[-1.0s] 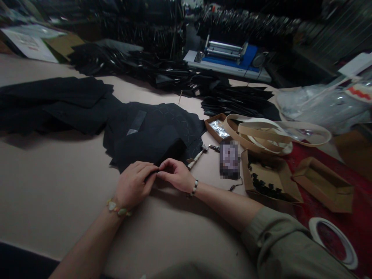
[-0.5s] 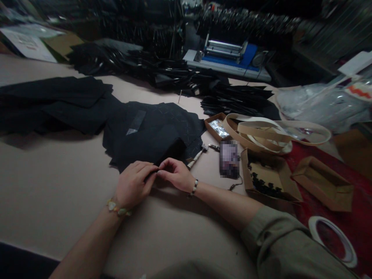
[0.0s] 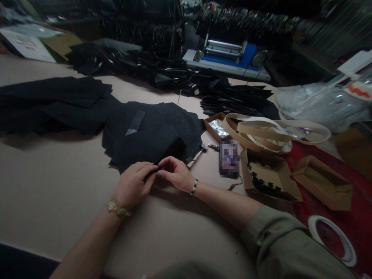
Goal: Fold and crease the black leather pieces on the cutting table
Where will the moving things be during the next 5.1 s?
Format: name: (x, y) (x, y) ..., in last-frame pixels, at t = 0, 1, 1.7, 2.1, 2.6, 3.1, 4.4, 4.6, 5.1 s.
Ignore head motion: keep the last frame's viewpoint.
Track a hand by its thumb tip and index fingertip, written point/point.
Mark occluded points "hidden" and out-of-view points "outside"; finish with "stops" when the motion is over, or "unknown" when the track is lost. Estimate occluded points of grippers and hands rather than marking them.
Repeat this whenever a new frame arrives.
black leather piece with tape strip: (156, 153) (156, 152) (157, 157) (155, 157) (156, 157) (153, 155) (80, 105) (122, 147) (129, 149)
left hand: (156, 172)/(158, 168) (156, 167)/(155, 163) (157, 167)/(154, 159) (156, 169)/(155, 160) (155, 169)/(155, 160) (152, 168)/(153, 160) (113, 141)/(109, 126) (140, 157)/(141, 152) (142, 160)/(143, 155)
right hand: (156, 174)/(159, 166) (158, 171)/(157, 166) (156, 171)/(159, 167) (157, 170)/(160, 168) (156, 171)/(158, 169) (157, 171)/(158, 169) (157, 177)/(156, 175) stops

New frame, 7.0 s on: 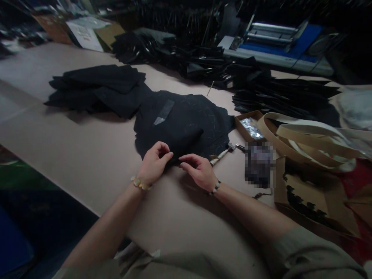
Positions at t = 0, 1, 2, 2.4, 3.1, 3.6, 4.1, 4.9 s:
black leather piece with tape strip: (173, 146) (177, 156) (177, 155) (177, 154) (178, 153) (173, 152) (175, 154) (180, 153)
left hand: (173, 152)/(171, 151) (180, 161)/(180, 157) (180, 161)/(180, 161) (180, 159)/(182, 159) (179, 160)/(181, 159) (180, 168)/(181, 167) (180, 169)/(184, 166) (178, 168)/(183, 166)
right hand: (181, 164)/(179, 159) (182, 163)/(182, 162) (181, 163)/(181, 163) (182, 162)/(181, 162) (182, 161)/(183, 160) (186, 165)/(182, 163) (185, 167)/(184, 167) (189, 167)/(186, 170)

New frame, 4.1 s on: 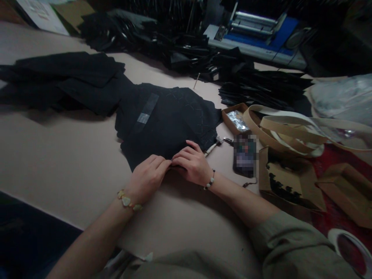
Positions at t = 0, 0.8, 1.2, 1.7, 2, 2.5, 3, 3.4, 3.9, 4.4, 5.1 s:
black leather piece with tape strip: (163, 152) (168, 152) (173, 149) (172, 150) (170, 154) (169, 155) (169, 158) (165, 157) stops
left hand: (169, 168)/(173, 164) (166, 167)/(171, 164) (168, 160)/(166, 161) (171, 159)/(170, 161) (171, 159)/(169, 157) (171, 159)/(169, 159) (169, 159)/(168, 160) (169, 158)/(168, 159) stops
right hand: (174, 165)/(173, 165) (178, 165)/(175, 168) (174, 173)/(173, 167) (174, 162)/(173, 158) (172, 163)/(170, 162) (172, 164)/(168, 162) (173, 162)/(172, 161) (173, 162)/(173, 162) stops

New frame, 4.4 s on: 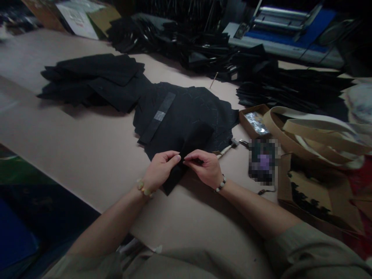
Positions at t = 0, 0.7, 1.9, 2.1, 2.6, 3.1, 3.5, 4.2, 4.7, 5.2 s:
black leather piece with tape strip: (180, 155) (181, 153) (183, 148) (183, 147) (182, 149) (181, 151) (180, 154) (176, 159) (181, 191) (195, 189)
left hand: (182, 155)/(183, 157) (182, 156)/(184, 156) (181, 166)/(184, 161) (180, 167)/(183, 165) (177, 173)/(186, 172) (178, 168)/(183, 167) (176, 170)/(181, 171) (178, 183)/(168, 189) (177, 181)/(180, 170) (183, 173)/(185, 167)
right hand: (184, 161)/(184, 161) (184, 160)/(185, 160) (192, 165)/(186, 168) (193, 167)/(187, 170) (193, 170)/(187, 174) (193, 170)/(188, 172) (191, 174)/(186, 177) (183, 179)/(183, 181) (184, 180)/(187, 172) (188, 177)/(190, 168)

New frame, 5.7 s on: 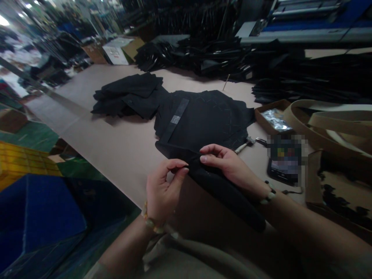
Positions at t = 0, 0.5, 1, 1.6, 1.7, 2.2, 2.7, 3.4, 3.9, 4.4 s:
black leather piece with tape strip: (205, 178) (210, 183) (205, 179) (204, 178) (204, 178) (206, 180) (204, 176) (192, 165) (183, 177) (181, 179)
left hand: (185, 169)/(185, 166) (191, 171)/(190, 169) (190, 173)/(189, 171) (188, 173)/(186, 172) (189, 173)/(186, 172) (189, 172)/(187, 171) (189, 173)/(189, 175) (184, 186)/(182, 188) (184, 218)/(174, 225) (180, 215)/(171, 221)
right hand: (199, 158)/(200, 152) (200, 163)/(199, 156) (197, 167)/(197, 161) (196, 172)/(194, 164) (196, 172)/(194, 163) (195, 171)/(194, 162) (196, 173)/(191, 165) (194, 187)/(188, 190) (191, 217)/(191, 221) (189, 216)/(190, 219)

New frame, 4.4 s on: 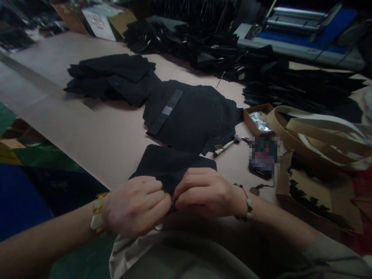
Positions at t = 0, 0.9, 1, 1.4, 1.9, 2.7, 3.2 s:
black leather piece with tape strip: (173, 170) (169, 175) (172, 176) (183, 176) (177, 183) (174, 189) (175, 181)
left hand: (170, 206)/(160, 212) (166, 206)/(173, 200) (166, 206)/(173, 202) (170, 199)/(177, 192) (172, 195)/(169, 196) (168, 193)/(168, 197) (177, 162)/(169, 172)
right hand: (179, 206)/(180, 209) (187, 210)/(179, 210) (186, 210)/(181, 209) (184, 199)/(182, 199) (178, 195)/(187, 192) (176, 195)/(180, 190) (190, 164)/(187, 166)

